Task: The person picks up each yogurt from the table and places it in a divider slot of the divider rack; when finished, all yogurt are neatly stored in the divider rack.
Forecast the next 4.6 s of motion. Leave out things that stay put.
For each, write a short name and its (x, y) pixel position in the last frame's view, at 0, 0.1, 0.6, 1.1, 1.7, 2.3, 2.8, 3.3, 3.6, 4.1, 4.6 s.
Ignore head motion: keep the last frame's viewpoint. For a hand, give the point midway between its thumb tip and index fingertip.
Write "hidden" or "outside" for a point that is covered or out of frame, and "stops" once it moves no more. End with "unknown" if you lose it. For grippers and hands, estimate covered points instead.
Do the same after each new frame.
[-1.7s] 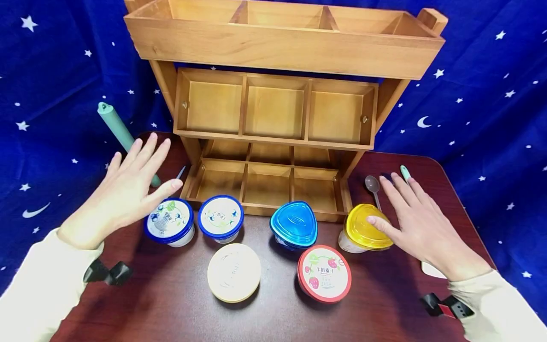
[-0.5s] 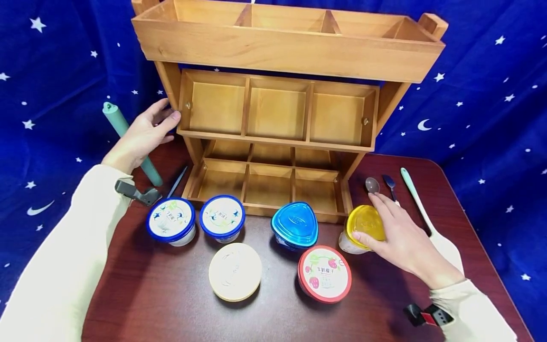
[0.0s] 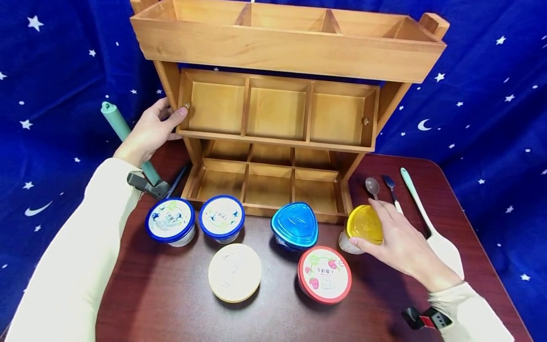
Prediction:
yogurt cup with yellow triangular lid: (363, 229) (363, 229) (363, 229) (366, 225) (354, 188) (328, 182) (322, 184) stops
right hand: (369, 219) (370, 220) (370, 220) (374, 216) (362, 178) (336, 173) (331, 172) (329, 172) (332, 171) (332, 178) (321, 199)

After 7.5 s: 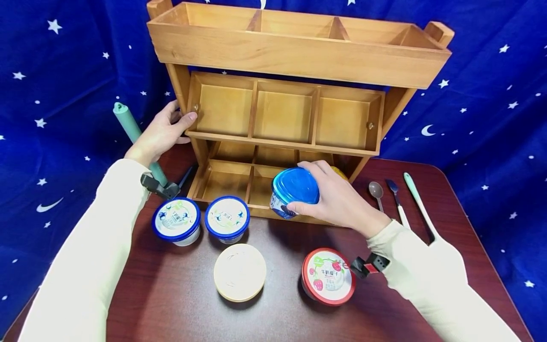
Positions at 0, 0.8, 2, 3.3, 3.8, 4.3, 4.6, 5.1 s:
yogurt cup with blue triangular lid: (294, 192) (278, 181) stops
right hand: (302, 187) (286, 172) (281, 173) (325, 218) (334, 255) (335, 273) stops

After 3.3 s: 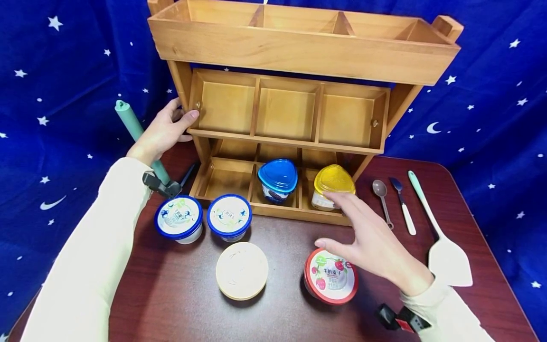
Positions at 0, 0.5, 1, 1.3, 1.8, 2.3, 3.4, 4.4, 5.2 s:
red-rimmed strawberry yogurt cup: (331, 276) (331, 276) (331, 276) (331, 275) (330, 274) (329, 269) (268, 180) (229, 165) (220, 167)
right hand: (328, 218) (337, 254) (338, 273) (338, 275) (339, 275) (337, 268) (277, 180) (239, 163) (233, 165)

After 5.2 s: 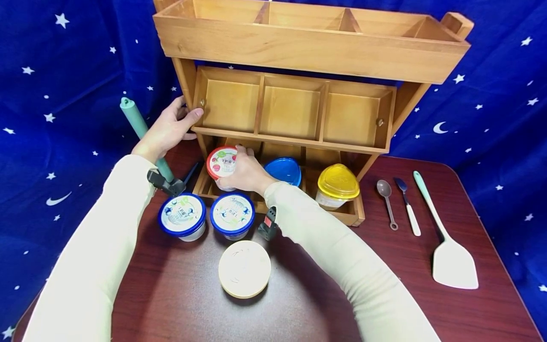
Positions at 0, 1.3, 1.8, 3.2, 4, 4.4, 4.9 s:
right hand: (236, 163) (235, 163) (233, 162) (266, 251) (260, 269) (257, 269) unknown

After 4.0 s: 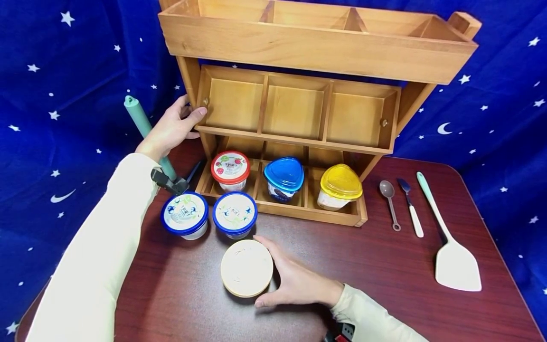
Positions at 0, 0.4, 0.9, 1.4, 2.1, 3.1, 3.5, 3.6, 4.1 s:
round yogurt cup with pale yellow rim: (247, 268) (246, 269) (248, 266) (251, 263) (321, 175) (373, 113) (369, 112) (369, 114) (368, 120)

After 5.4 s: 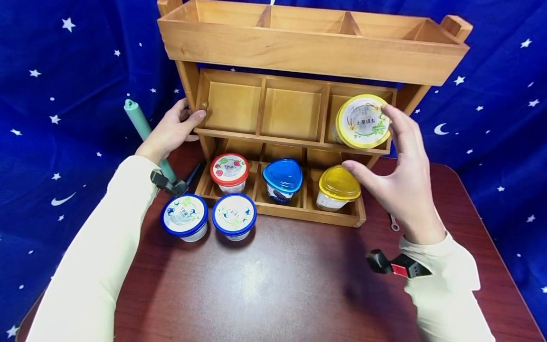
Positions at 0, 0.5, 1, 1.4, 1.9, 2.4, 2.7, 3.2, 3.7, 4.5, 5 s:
round yogurt cup with blue rim: (234, 216) (234, 216) (234, 216) (234, 216) (234, 216) (234, 215) (233, 214) (233, 215) (234, 215) (249, 184) (280, 139)
right hand: (372, 136) (306, 174) (270, 200) (263, 212) (255, 218) (249, 215) (246, 215) (245, 216) (246, 217) (262, 187) (292, 144)

